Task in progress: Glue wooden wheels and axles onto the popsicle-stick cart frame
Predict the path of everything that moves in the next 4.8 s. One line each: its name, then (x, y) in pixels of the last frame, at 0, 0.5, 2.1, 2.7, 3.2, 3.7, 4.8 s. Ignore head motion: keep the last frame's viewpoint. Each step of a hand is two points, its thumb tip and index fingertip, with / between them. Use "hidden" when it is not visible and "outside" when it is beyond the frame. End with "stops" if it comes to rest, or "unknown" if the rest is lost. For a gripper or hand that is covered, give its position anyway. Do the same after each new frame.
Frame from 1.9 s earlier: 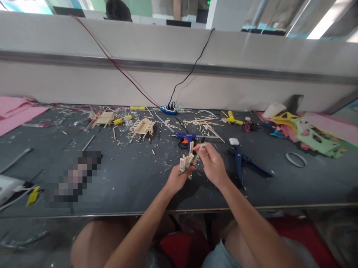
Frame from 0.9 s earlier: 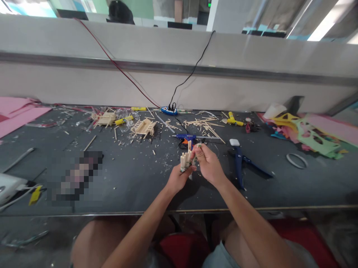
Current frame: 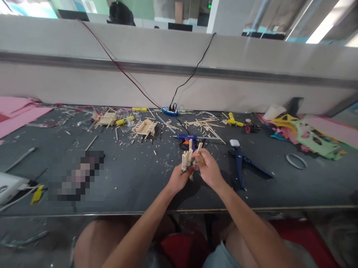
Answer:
bundle of wooden chopsticks: (189, 159) (190, 159) (218, 170) (229, 163) (228, 165) (216, 176) hidden
empty green-printed plastic sleeves: hidden hidden (207, 188) (198, 209) hidden hidden hidden
left hand: (195, 167)/(197, 168) (201, 172)/(195, 178) (206, 199)/(204, 211) (190, 233)/(189, 248) unknown
right hand: (197, 155)/(192, 159) (194, 164)/(199, 142) (223, 139)/(228, 149) (238, 134)/(243, 145) (239, 135)/(244, 146) (219, 141)/(223, 151) (183, 171)/(182, 172)

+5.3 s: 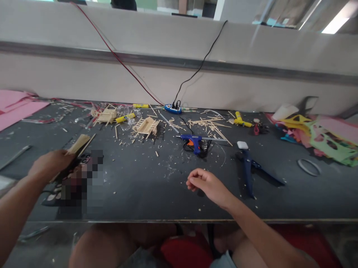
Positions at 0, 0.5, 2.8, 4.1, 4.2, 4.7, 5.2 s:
bunch of chopsticks in green-printed wrappers: (189, 109) (189, 109) (186, 111) (252, 167) (266, 173) (244, 166) (175, 141)
left hand: (78, 153)/(69, 159) (113, 174)/(111, 166) unknown
right hand: (190, 179)/(190, 181) (204, 137)/(201, 136) (187, 113)/(188, 116) (278, 188)/(288, 198) (294, 196)/(298, 207) (258, 186)/(251, 193) (210, 184)/(201, 169)

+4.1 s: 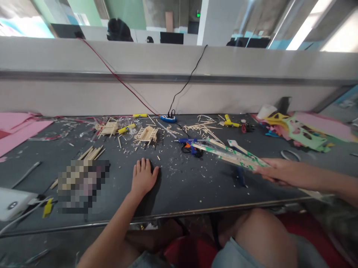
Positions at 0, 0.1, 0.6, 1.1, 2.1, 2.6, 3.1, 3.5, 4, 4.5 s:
bunch of chopsticks in green-printed wrappers: (238, 158) (249, 161) (234, 156) (176, 142) (197, 166) (199, 179) (201, 185) (197, 181) (191, 160) (191, 168)
left hand: (156, 168)/(148, 161) (163, 162)/(157, 156) (211, 166)/(213, 162) (206, 152)/(208, 157) (204, 171)/(209, 180) (204, 176)/(210, 182) (206, 186)/(212, 188) (200, 174)/(203, 182) (193, 162)/(198, 162) (193, 176)/(197, 177)
right hand: (255, 169)/(264, 177) (267, 174)/(272, 183) (241, 170)/(239, 179) (206, 174)/(198, 164) (196, 160)/(194, 163) (198, 162)/(195, 163) (196, 164)/(193, 163) (194, 168)/(187, 170) (194, 155)/(189, 154) (189, 164)/(185, 161)

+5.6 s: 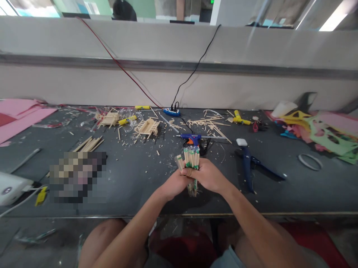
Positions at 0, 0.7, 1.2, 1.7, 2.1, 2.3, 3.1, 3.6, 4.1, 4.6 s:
bunch of chopsticks in green-printed wrappers: (191, 168) (194, 176) (195, 178) (196, 177) (198, 165) (196, 166) (193, 165) stops
left hand: (195, 179)/(199, 173) (204, 182)/(207, 186) (202, 183)/(210, 190) (202, 178)/(208, 189) (188, 170)/(191, 161) (189, 169)/(193, 163) (188, 171)/(192, 165) (188, 171)/(192, 168) (188, 172)/(192, 167) (188, 170)/(191, 171)
right hand: (183, 170)/(181, 170) (188, 163)/(183, 160) (187, 168)/(183, 164) (191, 163)/(185, 162) (191, 161)/(185, 158) (189, 163)/(182, 161) (187, 162)/(178, 164) (186, 163)/(177, 163) stops

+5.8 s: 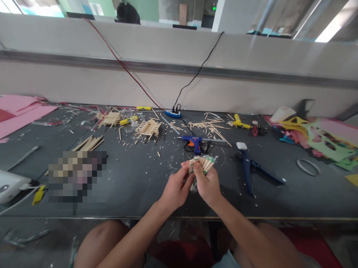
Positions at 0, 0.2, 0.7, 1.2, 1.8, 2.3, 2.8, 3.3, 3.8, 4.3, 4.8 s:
left hand: (193, 175)/(195, 175) (192, 175)/(195, 173) (193, 175)/(195, 171) (193, 175)/(194, 165) (193, 175)/(194, 168) (193, 173)/(195, 170) (194, 171)/(199, 166) (197, 176)/(199, 175) (196, 171)/(198, 170) (197, 171)/(200, 171) (200, 172)/(204, 170)
right hand: (194, 163)/(186, 165) (194, 163)/(185, 164) (193, 163)/(185, 165) (194, 163)/(185, 165) (193, 163)/(184, 164) (193, 163)/(186, 157) (197, 166)/(190, 158) (197, 170)/(189, 160) (199, 163)/(189, 153) (198, 161)/(190, 158) (202, 161)/(194, 157)

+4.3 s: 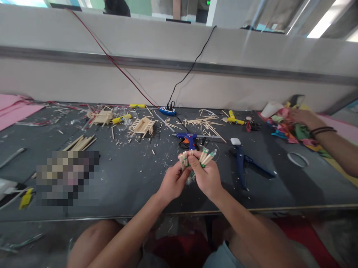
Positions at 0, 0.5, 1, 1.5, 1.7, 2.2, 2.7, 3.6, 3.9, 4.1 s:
bunch of chopsticks in green-printed wrappers: (195, 163) (197, 163) (201, 166) (201, 174) (201, 178) (191, 162) (171, 154) (168, 157) (164, 156) (161, 154)
left hand: (191, 168)/(193, 167) (193, 169)/(197, 167) (200, 168)/(202, 169) (202, 174)/(205, 175) (202, 182)/(208, 181) (182, 161)/(180, 159) (154, 144)/(154, 146) (157, 144)/(156, 146) (158, 143)/(159, 144) (164, 146)/(165, 146)
right hand: (190, 158)/(182, 155) (194, 158)/(187, 154) (224, 144)/(216, 143) (202, 155)/(200, 156) (202, 159)/(201, 158) (224, 143)/(224, 145) (204, 152)/(204, 153) (197, 161)/(195, 161) (186, 169)/(185, 170) (183, 169)/(182, 168)

